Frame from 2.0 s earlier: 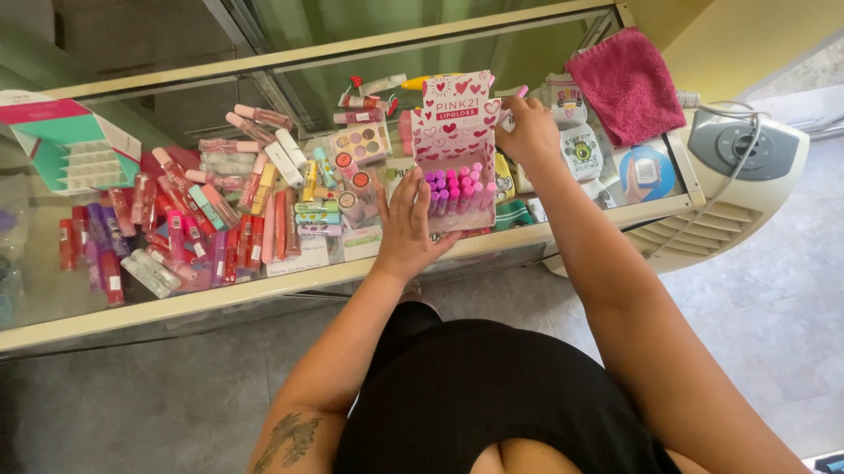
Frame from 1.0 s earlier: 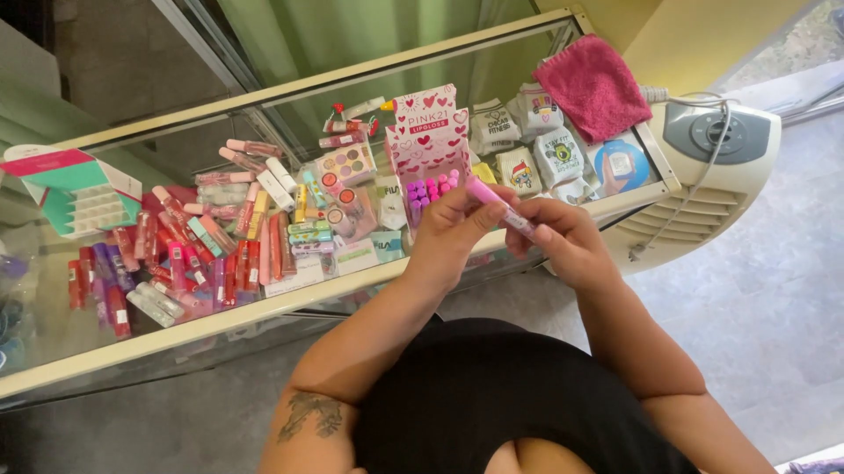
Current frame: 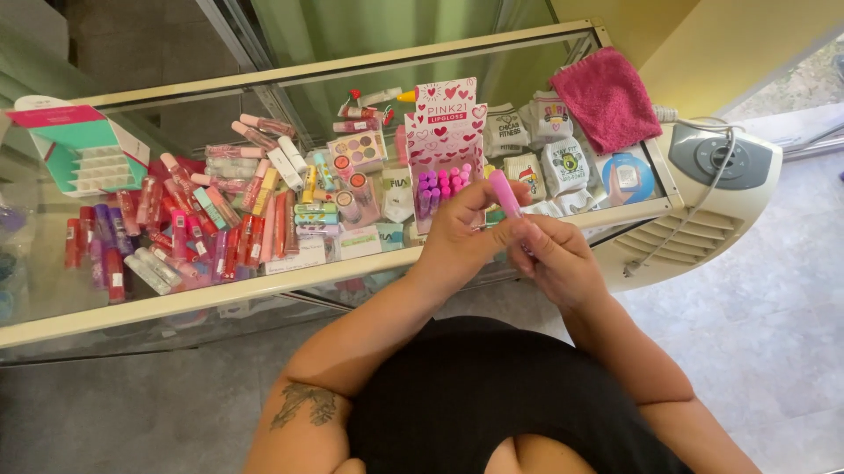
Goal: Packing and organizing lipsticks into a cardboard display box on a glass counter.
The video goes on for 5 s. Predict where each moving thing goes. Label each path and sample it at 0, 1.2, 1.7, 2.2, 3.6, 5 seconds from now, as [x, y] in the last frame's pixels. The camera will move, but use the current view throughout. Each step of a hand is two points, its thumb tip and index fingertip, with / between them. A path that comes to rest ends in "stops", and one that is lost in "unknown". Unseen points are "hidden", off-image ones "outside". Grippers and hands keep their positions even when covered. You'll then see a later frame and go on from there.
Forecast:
clear lip gloss tube with pink cap: [509, 205] [538, 186] [475, 183] [477, 191] hidden hidden
clear lip gloss tube with pink cap: hidden hidden hidden hidden [487, 112] [478, 176]
left hand: [518, 225]/[520, 199] [499, 254]/[460, 175] [453, 241]/[407, 186] [452, 237]/[408, 184] stops
right hand: [538, 228]/[512, 246] [547, 183]/[554, 164] [478, 173]/[477, 156] [498, 182]/[476, 167] [483, 124]/[487, 97] [485, 177]/[475, 157]

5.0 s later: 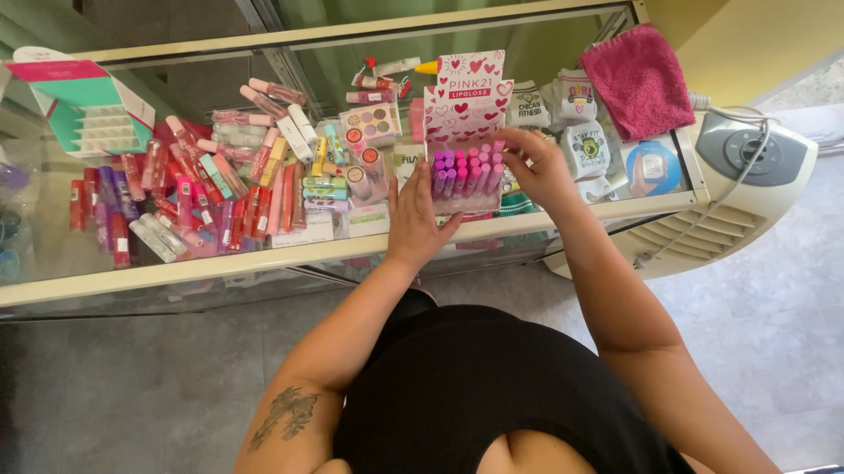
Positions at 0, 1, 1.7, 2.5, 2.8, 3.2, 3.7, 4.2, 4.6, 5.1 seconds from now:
pink heart-patterned lip gloss display box: [466, 140] [466, 140] [466, 129] [464, 140] [467, 142] [465, 162] [467, 152] [470, 146] [468, 140] [477, 138]
pink cleaning cloth: [637, 83] [637, 83] [637, 83] [634, 76] [612, 53] [474, 74] [488, 68] [559, 90] [582, 113] [582, 113]
left hand: [462, 215]/[423, 165] [463, 216]/[422, 166] [488, 200]/[477, 150] [432, 147]/[411, 107] [444, 91]/[451, 76] [436, 101]/[447, 95] [437, 101]/[450, 89] [447, 107]/[453, 84] [456, 194]/[414, 163] [476, 198]/[448, 140]
right hand: [503, 157]/[495, 135] [516, 165]/[495, 141] [503, 171]/[487, 148] [607, 98]/[642, 59] [620, 73]/[640, 38] [493, 128]/[451, 111] [510, 111]/[483, 105] [572, 119]/[555, 97] [495, 215]/[502, 114] [494, 198]/[509, 107]

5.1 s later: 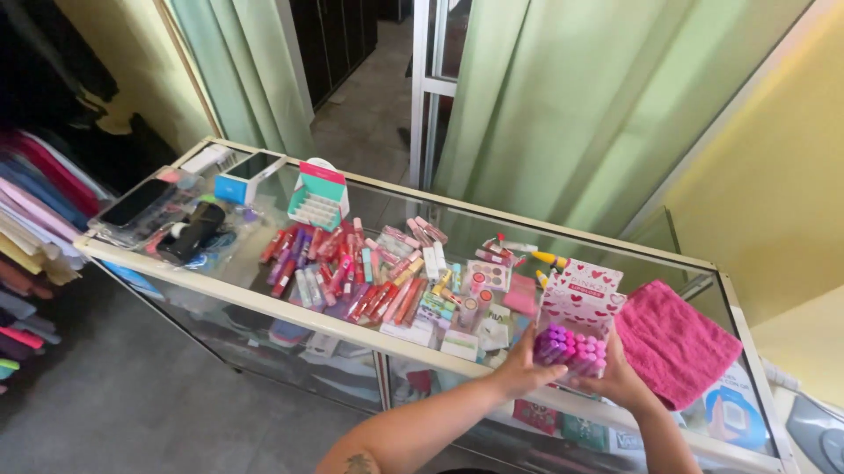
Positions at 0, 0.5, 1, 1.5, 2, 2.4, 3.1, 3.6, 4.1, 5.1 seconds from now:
pink heart-patterned lip gloss display box: [575, 324] [482, 367] [160, 428] outside outside outside hidden hidden hidden hidden
left hand: [565, 369]/[552, 315] outside/[402, 388] outside/[93, 463] outside outside unknown
right hand: [574, 381]/[608, 311] [476, 425]/[479, 386] outside/[203, 382] outside outside outside unknown

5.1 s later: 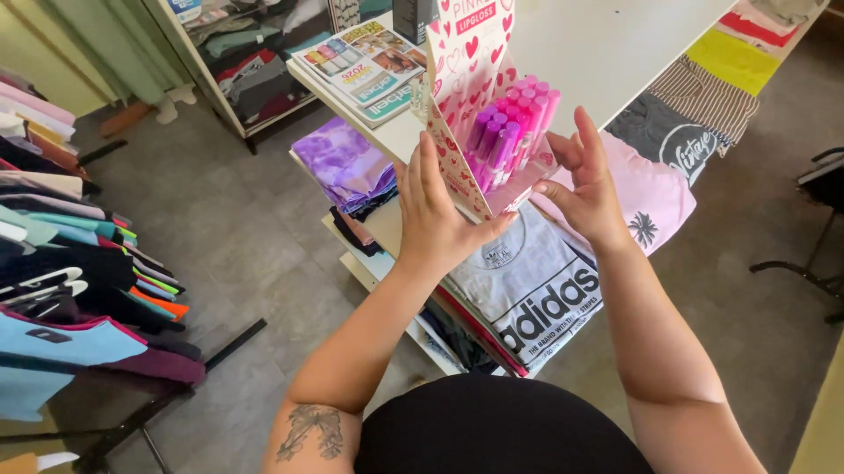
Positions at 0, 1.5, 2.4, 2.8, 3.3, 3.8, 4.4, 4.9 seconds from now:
pink heart-patterned lip gloss display box: [488, 105] [482, 103] [467, 140] [467, 140] hidden hidden hidden hidden
left hand: [512, 217]/[422, 138] [496, 219]/[406, 143] [377, 328]/[380, 322] [224, 310]/[226, 304] [183, 263]/[183, 258] [152, 160]/[150, 153] [159, 11]/[160, 5] outside
right hand: [531, 190]/[582, 108] [537, 178]/[588, 108] [514, 361]/[505, 383] [368, 299]/[364, 318] [296, 197]/[292, 215] [277, 86]/[269, 100] [299, 42]/[288, 54] [366, 13]/[355, 23]

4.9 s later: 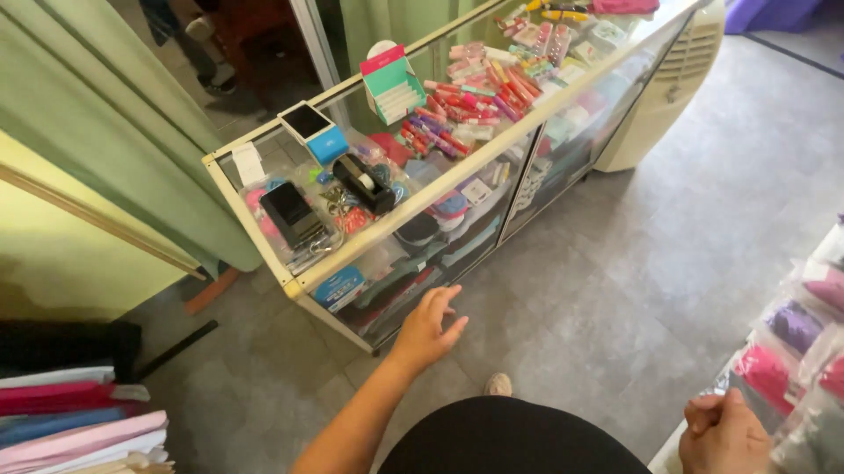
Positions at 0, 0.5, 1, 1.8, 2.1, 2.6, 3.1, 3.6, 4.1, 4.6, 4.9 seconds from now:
pink cleaning cloth: [625, 5] [625, 5] [625, 5] [625, 5] [625, 5] [625, 5] [625, 5] [625, 5] outside outside [647, 13]
green and white display box with red header: [392, 84] [392, 84] [380, 89] [613, 13] [629, 19] [625, 16] outside outside outside outside outside
clear plastic grid insert: [397, 101] [397, 101] [381, 109] [596, 44] [615, 47] [601, 62] [652, 31] [610, 52] [613, 40] [616, 24] [619, 13]
left hand: [464, 323]/[457, 287] [397, 141]/[361, 100] [366, 81]/[360, 77] [596, 4]/outside [603, 64]/outside [597, 59]/outside [620, 29]/outside [611, 11]/outside outside outside outside
right hand: [735, 399]/[703, 412] [686, 207]/[666, 226] [705, 154]/[680, 171] [624, 41]/[628, 27] [643, 40]/[652, 23] [631, 31]/[630, 26] [685, 3]/outside [617, 44]/[617, 42] outside outside [634, 38]/outside

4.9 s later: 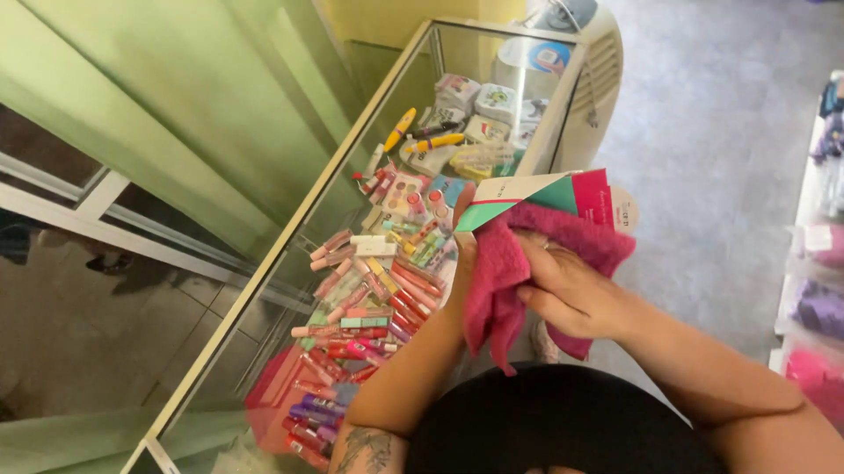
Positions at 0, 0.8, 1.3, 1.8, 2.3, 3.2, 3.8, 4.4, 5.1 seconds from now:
pink cleaning cloth: [527, 270] [548, 331] [565, 313] [586, 319] [580, 326] [832, 345] [607, 320] [579, 326] [667, 319]
green and white display box with red header: [534, 204] [558, 242] [579, 219] [594, 228] [586, 248] [558, 237] [631, 250] [601, 251] [538, 238]
left hand: [468, 242]/[474, 180] [509, 305]/[490, 231] [543, 277]/[529, 222] [551, 293]/[536, 236] [571, 313]/[564, 253] [452, 253]/[469, 189] [558, 329]/[552, 251] [567, 324]/[555, 254] [418, 247]/[447, 186]
right hand: [524, 292]/[501, 236] [536, 341]/[517, 280] [568, 318]/[533, 265] [551, 326]/[541, 253] [579, 330]/[556, 292] [795, 313]/[787, 278] [590, 345]/[577, 314] [573, 329]/[557, 298] [688, 276]/[668, 245]

